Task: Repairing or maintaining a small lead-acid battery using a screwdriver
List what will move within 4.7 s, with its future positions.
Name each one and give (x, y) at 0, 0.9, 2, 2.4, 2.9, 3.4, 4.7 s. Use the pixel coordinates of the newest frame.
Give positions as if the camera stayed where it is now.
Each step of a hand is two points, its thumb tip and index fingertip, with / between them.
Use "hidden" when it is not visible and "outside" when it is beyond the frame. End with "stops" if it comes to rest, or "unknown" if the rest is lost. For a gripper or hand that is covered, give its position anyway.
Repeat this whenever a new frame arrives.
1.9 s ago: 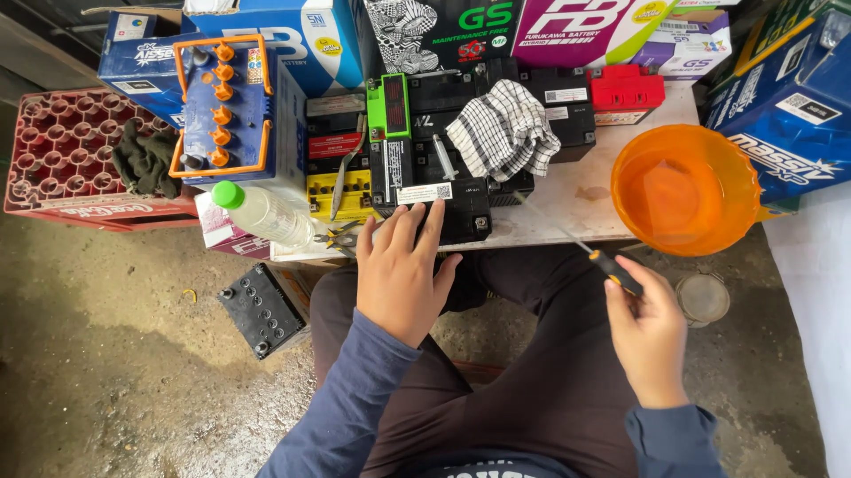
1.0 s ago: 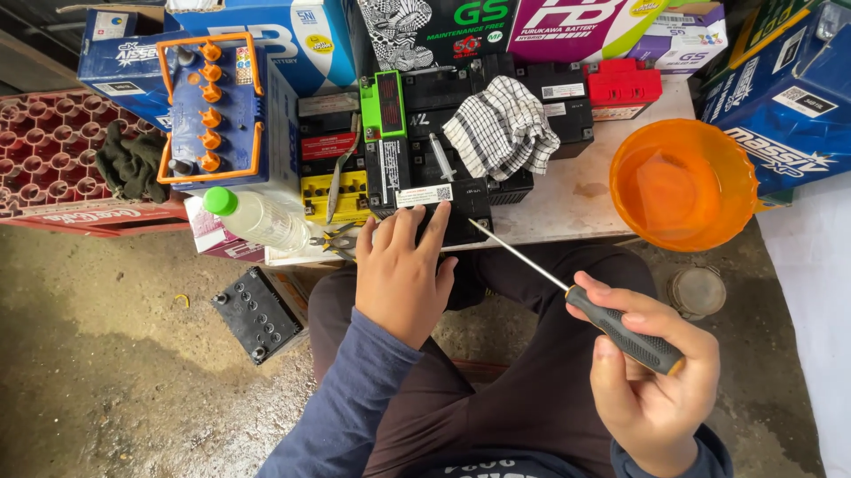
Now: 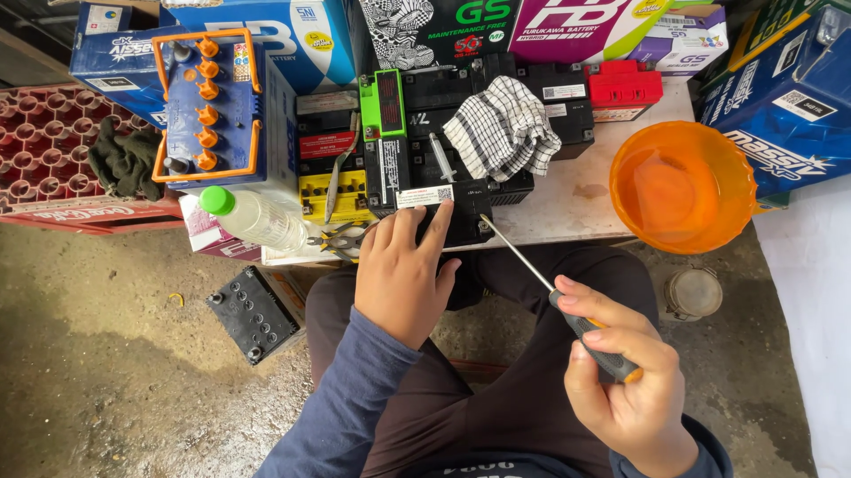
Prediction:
screwdriver with black and orange handle: (555, 295) (541, 306) (513, 313) (530, 300) (511, 318) (522, 311) (526, 302)
left hand: (454, 261)/(447, 200) (454, 266)/(447, 201) (454, 270)/(444, 200) (465, 270)/(437, 195) (447, 246)/(445, 196) (454, 254)/(444, 200) (454, 218)/(448, 185)
right hand: (581, 346)/(599, 343) (552, 351)/(574, 368) (521, 361)/(530, 374) (546, 340)/(567, 349) (511, 350)/(506, 344) (532, 344)/(524, 311) (537, 339)/(527, 311)

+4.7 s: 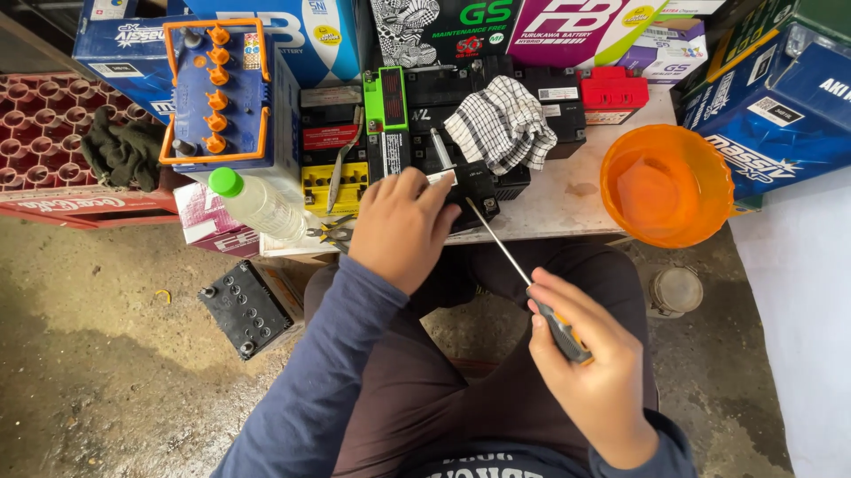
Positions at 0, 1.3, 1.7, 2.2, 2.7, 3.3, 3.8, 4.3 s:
screwdriver with black and orange handle: (529, 283) (522, 283) (547, 267) (528, 274) (547, 262) (531, 269) (549, 263) (532, 236)
left hand: (457, 208)/(452, 177) (422, 198)/(423, 178) (423, 199)/(424, 175) (424, 199)/(424, 174) (425, 202)/(425, 177) (425, 200)/(423, 173) (425, 200)/(421, 175) (427, 200)/(427, 170)
right hand: (539, 317)/(530, 291) (533, 322)/(533, 288) (565, 309)/(551, 269) (539, 312)/(536, 277) (568, 303)/(552, 267) (542, 305)/(542, 267) (564, 296)/(556, 262) (558, 271)/(534, 236)

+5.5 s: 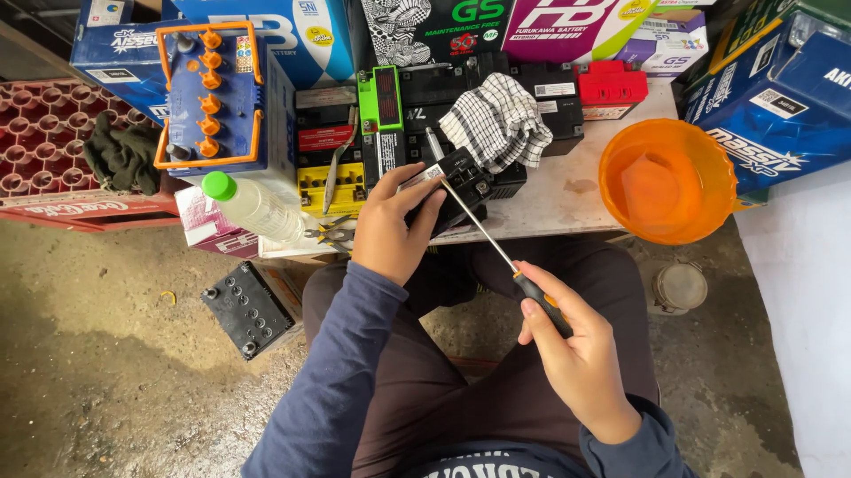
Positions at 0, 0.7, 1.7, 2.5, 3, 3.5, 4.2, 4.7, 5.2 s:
screwdriver with black and orange handle: (512, 267) (568, 227) (563, 202) stops
black plastic battery cap strip: (428, 197) (407, 163) (447, 226) (515, 259) (544, 213) (520, 205) (492, 197) stops
left hand: (439, 194)/(442, 178) (394, 194)/(406, 167) (445, 229)/(445, 195) (502, 259)/(491, 229) (482, 283)/(478, 252) (442, 269)/(441, 249) (386, 260)/(377, 239) (384, 259)/(356, 208) (400, 235)/(352, 192)
right hand: (529, 305)/(520, 265) (569, 255)/(583, 230) (547, 232)/(559, 210) (564, 260)/(553, 250) (570, 215)/(572, 210) (543, 200)/(556, 191) (508, 184)/(507, 166) (260, 118)/(251, 107) (238, 127)/(238, 119)

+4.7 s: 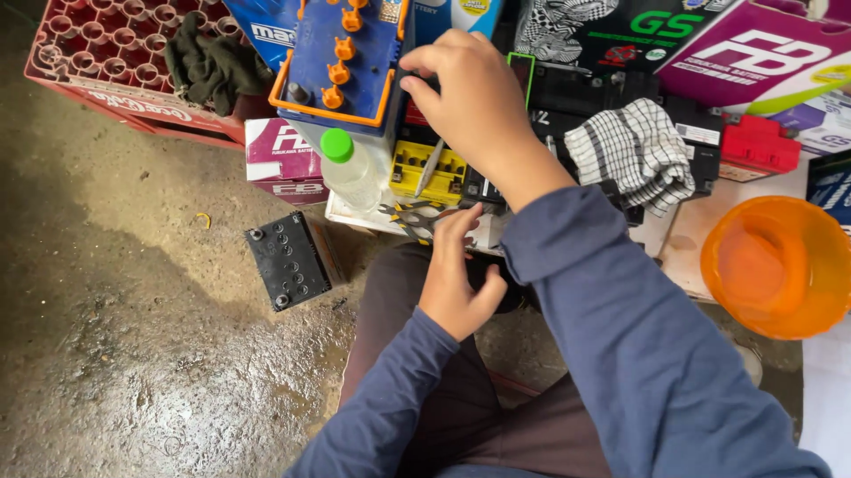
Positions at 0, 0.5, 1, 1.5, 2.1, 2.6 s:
left hand: (489, 271)/(480, 210) (522, 255)/(483, 191) (548, 266)/(510, 192) (547, 266)/(517, 208) (543, 267)/(519, 231) (549, 267)/(519, 229)
right hand: (408, 80)/(401, 65) (367, 78)/(370, 69) (514, 169)/(512, 138) (550, 235)/(539, 228) (550, 235)/(543, 229) (567, 252)/(535, 230)

